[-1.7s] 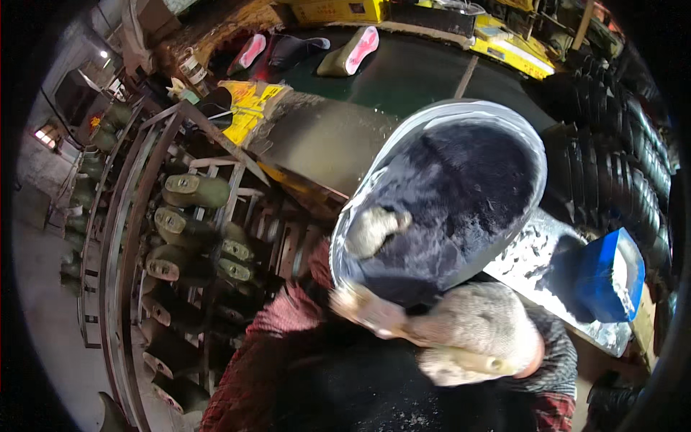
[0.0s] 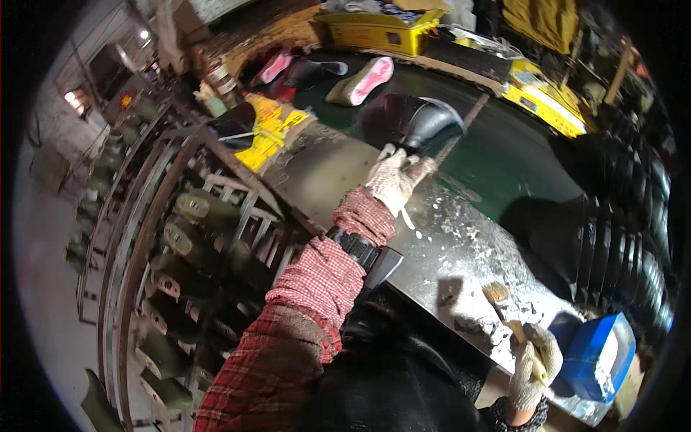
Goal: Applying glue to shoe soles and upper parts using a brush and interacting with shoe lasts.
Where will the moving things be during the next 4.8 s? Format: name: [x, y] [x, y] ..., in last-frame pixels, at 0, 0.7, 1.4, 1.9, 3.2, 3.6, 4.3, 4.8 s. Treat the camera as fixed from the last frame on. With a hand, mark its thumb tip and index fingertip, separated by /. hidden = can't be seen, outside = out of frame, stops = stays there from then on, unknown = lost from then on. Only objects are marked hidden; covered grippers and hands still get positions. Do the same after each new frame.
wooden glue brush: [516, 329] [344, 360] [635, 330] [618, 385] [383, 367] [394, 371] [438, 320] [600, 379]
black fur-lined shoe upper: [416, 124] [355, 87] stops
green shoe last with pink sole: [99, 402] [94, 420] [281, 292] [382, 273] [410, 276] [406, 285] [376, 247] [389, 101]
right hand: [527, 341]/[530, 332] [355, 369]/[358, 348] [633, 370]/[639, 349] unknown

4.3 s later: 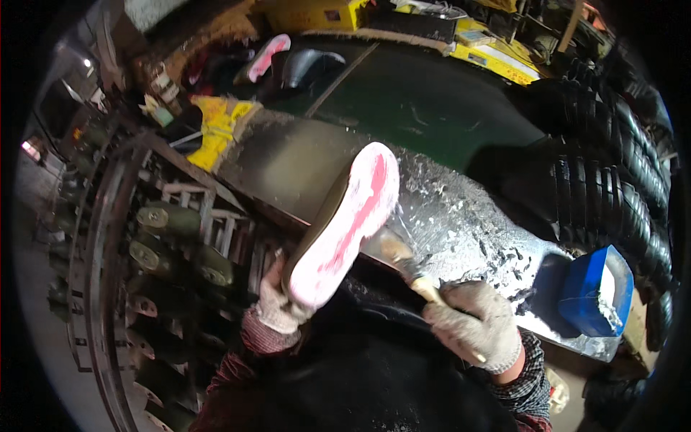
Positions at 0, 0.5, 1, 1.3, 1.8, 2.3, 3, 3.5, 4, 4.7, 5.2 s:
wooden glue brush: [421, 283] [606, 313] [628, 306] [617, 321] [492, 223] [486, 203] [465, 350] [468, 354] [493, 284] [458, 281] [555, 274]
green shoe last with pink sole: [343, 225] [290, 71] stops
black fur-lined shoe upper: [524, 189] [524, 189] [517, 175] [362, 248] [387, 246] [392, 248] [422, 226] [366, 222] [373, 92] [345, 77] [345, 77]
green shoe last with pink sole: [167, 220] [167, 220] [167, 220] [167, 220] [167, 220] [167, 220] [167, 220] [167, 220] [167, 220] [162, 217] [190, 265]
left hand: [279, 249]/[317, 253] [425, 129]/[434, 145] [476, 174]/[479, 167] [372, 275]/[370, 202] [336, 265]/[353, 244] [340, 282]/[362, 270] [363, 255]/[380, 243] [361, 272]/[368, 255] [372, 123]/[383, 121] [179, 215]/[158, 231] [168, 323]/[178, 282]
right hand: [440, 325]/[433, 308] [601, 346]/[609, 332] [633, 318]/[633, 312] [623, 336]/[623, 333] [525, 248]/[528, 220] [513, 227]/[506, 206] [515, 340]/[510, 325] [479, 361]/[483, 344] [516, 298]/[513, 288] [489, 295]/[484, 277] [581, 301]/[578, 287]

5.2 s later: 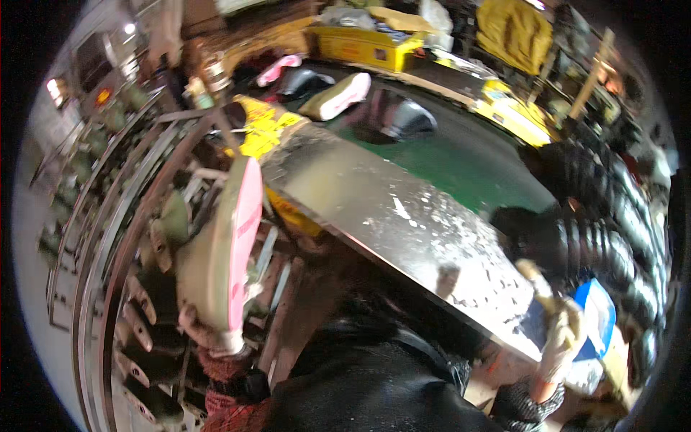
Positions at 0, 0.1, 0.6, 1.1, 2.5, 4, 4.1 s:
wooden glue brush: [545, 294] [609, 292] [603, 328] [480, 248] [513, 269] [602, 326] [606, 326]
green shoe last with pink sole: [225, 248] [244, 238] [408, 268] [399, 290] [403, 295] [406, 116] [406, 116]
black fur-lined shoe upper: hidden hidden [532, 234] [532, 234] hidden [430, 218] [419, 230]
left hand: [189, 299]/[205, 263] [191, 294]/[207, 258] [352, 287]/[370, 277] [359, 302]/[378, 300] [361, 307]/[382, 308] [445, 229]/[447, 201] [440, 245]/[444, 206]
right hand: [567, 314]/[565, 304] [607, 326]/[609, 314] [617, 336]/[614, 336] [491, 266]/[486, 262] [525, 278]/[521, 271] [612, 331]/[612, 330] [614, 335]/[614, 334]

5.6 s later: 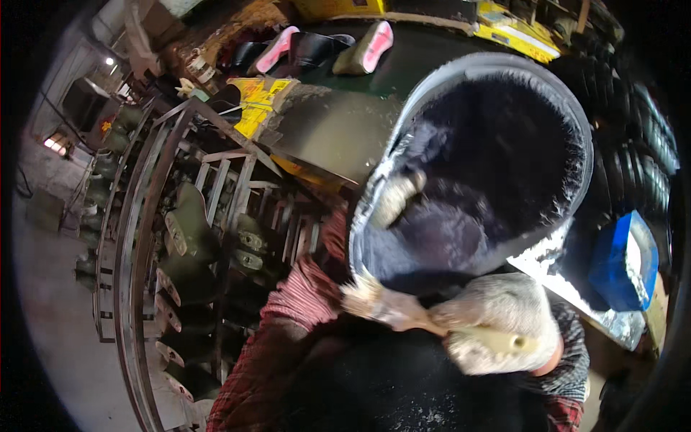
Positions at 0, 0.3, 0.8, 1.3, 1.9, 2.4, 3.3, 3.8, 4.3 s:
wooden glue brush: [426, 322] [513, 304] [615, 211] [535, 258] [541, 233] [515, 227] [648, 282] [486, 166] [495, 165]
black fur-lined shoe upper: [470, 173] [475, 180] [442, 192] [418, 121] [376, 50] stops
green shoe last with pink sole: [189, 225] [189, 225] [189, 225] [189, 225] [189, 225] [191, 221] [418, 203] [411, 225] [429, 226]
left hand: [418, 200]/[422, 163] [422, 204]/[426, 163] [404, 265]/[412, 213] [360, 161]/[339, 129] [342, 146]/[339, 132] [204, 220]/[182, 230] [357, 213]/[384, 209] [367, 235]/[397, 236] [377, 234]/[406, 233]
right hand: [460, 334]/[444, 300] [538, 308]/[537, 295] [617, 243]/[620, 223] [544, 279]/[553, 264] [565, 245]/[561, 235] [542, 228]/[537, 222] [660, 287]/[656, 285] [499, 176]/[496, 170] [520, 161]/[508, 168]

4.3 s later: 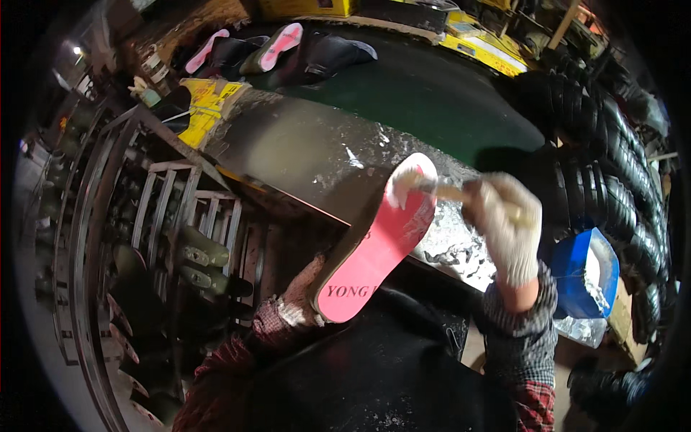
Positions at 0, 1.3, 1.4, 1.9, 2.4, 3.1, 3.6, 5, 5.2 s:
wooden glue brush: [453, 192] [466, 187] [422, 224] hidden [642, 195] [621, 275] [604, 319] [481, 284] [525, 238]
green shoe last with pink sole: [378, 240] [370, 248] [362, 247] [363, 103] [300, 55] stops
black fur-lined shoe upper: [529, 194] [529, 194] [529, 194] [529, 194] [537, 181] [351, 159] [338, 159] [383, 201] [368, 201]
left hand: [324, 253]/[355, 252] [312, 261]/[345, 260] [309, 259]/[340, 258] [296, 123]/[319, 127] [497, 140]/[513, 158] [324, 198]/[322, 155] [297, 145]/[303, 127] [342, 206]/[353, 189] [334, 238]/[344, 219]
right hand: [482, 189]/[467, 195] [473, 219]/[471, 196] [441, 253]/[430, 228] unknown

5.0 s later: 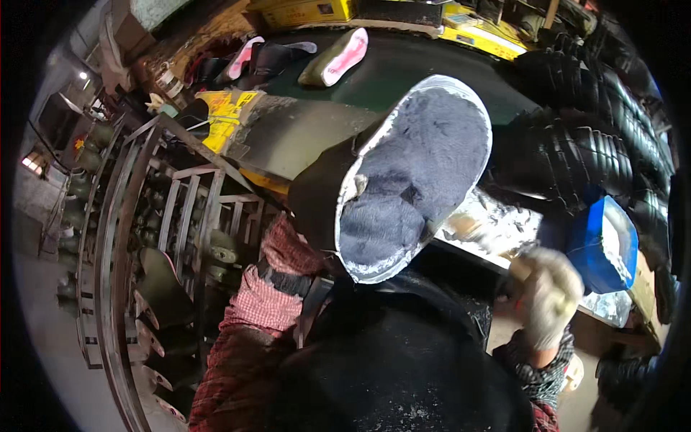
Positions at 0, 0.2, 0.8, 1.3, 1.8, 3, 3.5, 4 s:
wooden glue brush: [502, 254] [540, 204] [496, 249] [461, 239] [453, 255] [443, 219] [458, 140] [405, 292]
black fur-lined shoe upper: [399, 181] [385, 184] [379, 89] [333, 59] stops
green shoe last with pink sole: [162, 286] [162, 286] [162, 286] [162, 286] [158, 288] [372, 222] [386, 223] [381, 222]
left hand: [360, 190]/[371, 174] [355, 223]/[364, 206] [388, 135]/[369, 148] [196, 261]/[183, 251] [165, 296]/[146, 307] [332, 248]/[357, 244] [347, 245]/[369, 242] [355, 257]/[372, 245]
right hand: [519, 259]/[509, 252] [568, 220]/[558, 209] [515, 269]/[519, 252] [492, 243]/[484, 236] [482, 263]/[476, 252] [482, 223]/[478, 205] [476, 146]/[465, 150] [437, 289]/[430, 270]

